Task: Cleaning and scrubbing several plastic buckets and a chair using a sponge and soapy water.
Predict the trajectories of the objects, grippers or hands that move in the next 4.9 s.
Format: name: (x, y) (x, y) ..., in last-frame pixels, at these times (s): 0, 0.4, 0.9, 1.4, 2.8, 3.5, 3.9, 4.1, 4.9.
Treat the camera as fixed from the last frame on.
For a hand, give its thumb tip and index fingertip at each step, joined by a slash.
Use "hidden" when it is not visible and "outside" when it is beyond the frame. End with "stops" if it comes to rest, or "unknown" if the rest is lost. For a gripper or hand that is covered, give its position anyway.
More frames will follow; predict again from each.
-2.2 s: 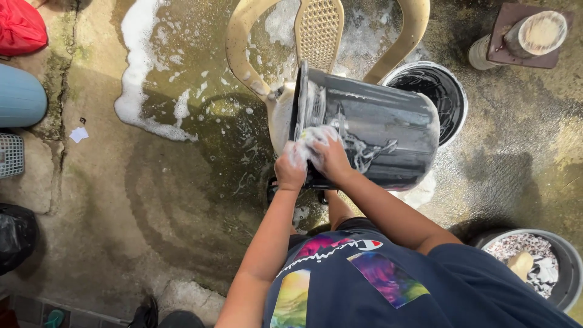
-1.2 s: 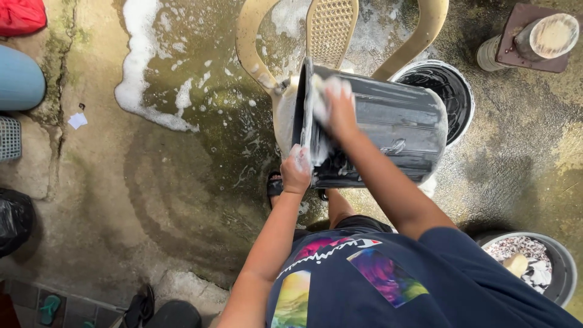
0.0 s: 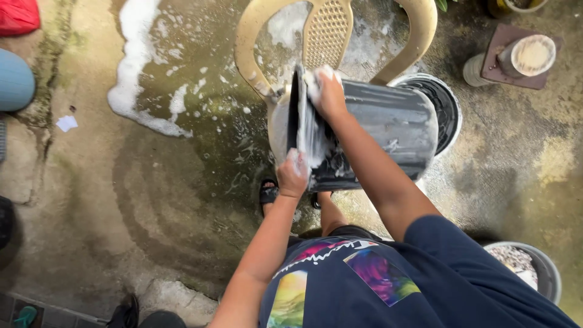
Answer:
black ribbed plastic bucket: (364, 131) (367, 126) (367, 121) (366, 125) (374, 122) stops
yellow-green sponge: (319, 80) (319, 116) (319, 150) (312, 72) (323, 106) (316, 76) (328, 140) (323, 90) (318, 65)
left hand: (301, 155)/(300, 157) (303, 157)/(303, 156) (306, 162)/(305, 160) (309, 163)/(304, 161) (316, 155)/(304, 141) (319, 163)/(307, 148) (320, 159)/(307, 142) (320, 163)/(307, 148) (321, 164)/(310, 150)
right hand: (312, 89)/(314, 79) (312, 125)/(313, 116) (311, 160)/(314, 146) (303, 76)/(306, 71) (315, 107)/(317, 107) (313, 82)/(314, 81) (323, 149)/(321, 137) (318, 92)/(319, 89) (308, 64)/(312, 62)

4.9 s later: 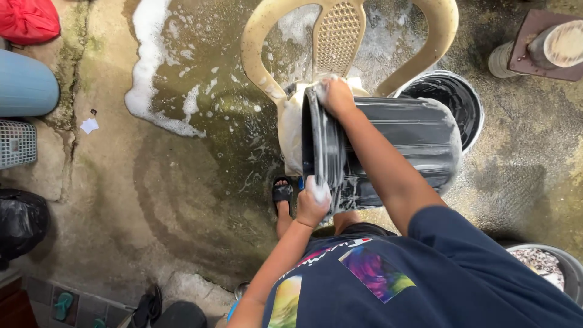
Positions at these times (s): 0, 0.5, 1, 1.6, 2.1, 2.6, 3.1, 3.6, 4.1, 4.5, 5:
black ribbed plastic bucket: (383, 150) (379, 147) (377, 139) (378, 156) (377, 154) (375, 158) (360, 148) (467, 52) stops
yellow-green sponge: (327, 88) (324, 109) (352, 89) (334, 114) (335, 114) (332, 114) (361, 138) (415, 266) (333, 314) (324, 288) (341, 279)
left hand: (328, 189)/(317, 175) (325, 186)/(312, 168) (334, 134)/(320, 113) (320, 164)/(310, 155) (319, 165)/(308, 149) (318, 167)/(308, 150) (304, 159)/(291, 145) (369, 262)/(392, 259) (362, 285)/(370, 281) (354, 293)/(359, 290) (354, 283)/(357, 280)
right hand: (317, 88)/(321, 85) (317, 113)/(317, 109) (343, 93)/(346, 86) (327, 124)/(329, 117) (324, 122)/(327, 118) (324, 119)/(326, 114) (357, 137)/(359, 126) (430, 276)/(428, 261) (337, 312)/(337, 314) (326, 282)/(326, 289) (338, 277)/(343, 282)

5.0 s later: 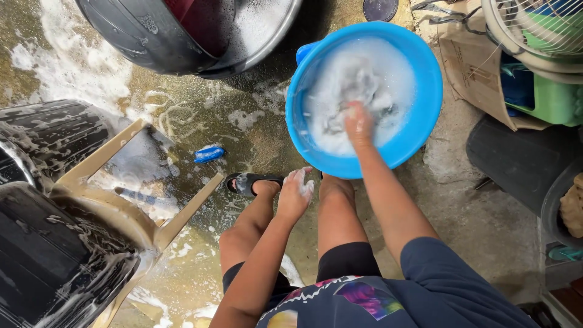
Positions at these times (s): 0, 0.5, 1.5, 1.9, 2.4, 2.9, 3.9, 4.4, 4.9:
black ribbed plastic bucket: (55, 262) (55, 262) (142, 172) (146, 172) (143, 180) (144, 177) (138, 192) (131, 192) (140, 171)
yellow-green sponge: (353, 108) (341, 122) outside outside outside (31, 327) outside (87, 303) (31, 315)
left hand: (312, 183)/(309, 169) (294, 204)/(292, 191) outside outside/(158, 326) outside outside outside outside outside
right hand: (352, 114)/(355, 102) (356, 110)/(342, 107) outside outside outside (49, 327)/(20, 325) outside (91, 308)/(86, 290) (35, 323)/(10, 307)

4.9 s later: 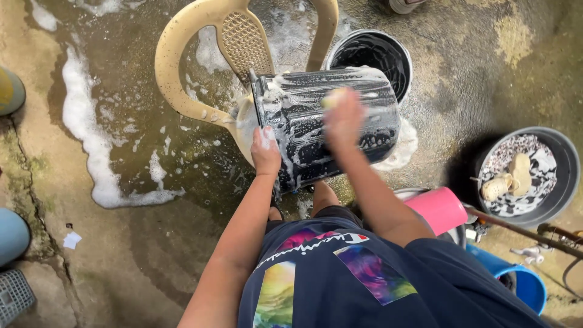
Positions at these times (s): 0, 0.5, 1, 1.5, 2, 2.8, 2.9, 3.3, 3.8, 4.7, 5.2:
black ribbed plastic bucket: (328, 126) (325, 130) (327, 133) (329, 129) (335, 123) (329, 118) (328, 122) (324, 119) (322, 115) (314, 114) (315, 118)
yellow-green sponge: (334, 98) (392, 116) (349, 127) (282, 129) (335, 104) (276, 107) (281, 110) (365, 65) (274, 93) (274, 112) (353, 93)
left hand: (271, 135)/(258, 125) (270, 141)/(255, 128) (269, 143)/(255, 129) (270, 141)/(257, 128) (272, 135)/(260, 124) (266, 123)/(252, 115) (265, 118)/(249, 112) (261, 115)/(251, 116) (258, 112)/(246, 114) (246, 119)/(235, 116) (249, 108)/(242, 116)
right hand: (334, 104)/(345, 91) (379, 121)/(390, 110) (347, 144)/(354, 124) (279, 144)/(279, 119) (325, 122)/(336, 102) (280, 124)/(277, 103) (284, 123)/(279, 106) (363, 71)/(368, 65) (278, 106)/(276, 91) (279, 125)/(279, 118) (355, 105)/(359, 101)

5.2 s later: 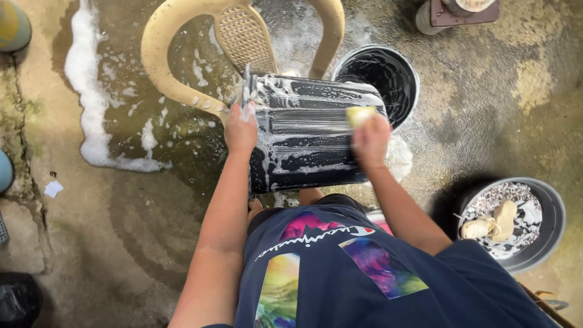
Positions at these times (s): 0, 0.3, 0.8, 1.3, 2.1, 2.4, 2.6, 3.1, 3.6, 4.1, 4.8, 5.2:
black ribbed plastic bucket: (316, 132) (318, 134) (318, 133) (318, 133) (313, 132) (323, 133) (321, 136) (324, 141) (327, 133) (324, 126) (322, 133) (316, 129)
yellow-green sponge: (361, 117) (367, 112) (270, 116) (333, 89) (282, 121) (363, 106) (293, 104) (325, 119) (271, 102) (263, 131) (264, 100) (305, 110)
left hand: (251, 106)/(243, 111) (253, 107)/(243, 105) (254, 113)/(244, 107) (253, 110)/(243, 109) (254, 112)/(240, 110) (271, 136)/(259, 133) (253, 145)/(248, 142) (263, 140)/(258, 139) (260, 140)/(255, 135) (257, 143)/(253, 135) (259, 108)/(263, 117) (269, 136)/(267, 129)
right hand: (360, 129)/(365, 127) (348, 124)/(350, 113) (266, 138)/(266, 120) (327, 90)/(335, 92) (290, 136)/(286, 124) (354, 110)/(361, 105) (288, 119)/(295, 107) (321, 128)/(322, 120) (270, 112)/(269, 106) (262, 140)/(264, 137) (261, 108)/(266, 99) (306, 123)/(309, 116)

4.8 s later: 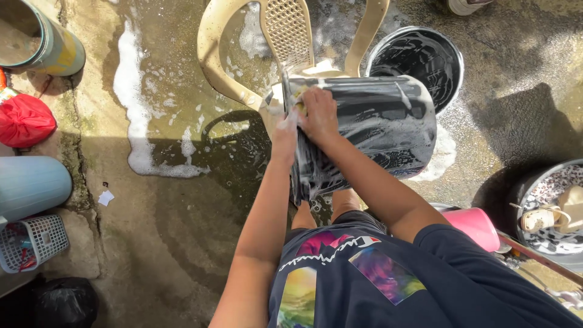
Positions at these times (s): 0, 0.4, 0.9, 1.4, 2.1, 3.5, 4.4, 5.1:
black ribbed plastic bucket: (360, 130) (355, 126) (359, 133) (362, 137) (358, 139) (345, 125) (346, 120) (342, 111)
yellow-green sponge: (300, 101) (340, 109) (319, 130) (310, 135) (348, 111) (281, 119) (278, 88) (277, 76)
left hand: (294, 110)/(298, 120) (308, 138)/(303, 131) (307, 160)/(294, 147) (312, 174)/(296, 162) (304, 127)/(299, 129) (305, 177)/(298, 166) (304, 161)/(297, 148) (307, 169)/(289, 164)
right hand: (296, 110)/(302, 100) (341, 122)/(345, 114) (321, 139)/(325, 140) (320, 142)/(316, 127) (347, 120)/(347, 112) (278, 125)/(278, 117) (276, 100)/(277, 97) (278, 82)/(282, 79)

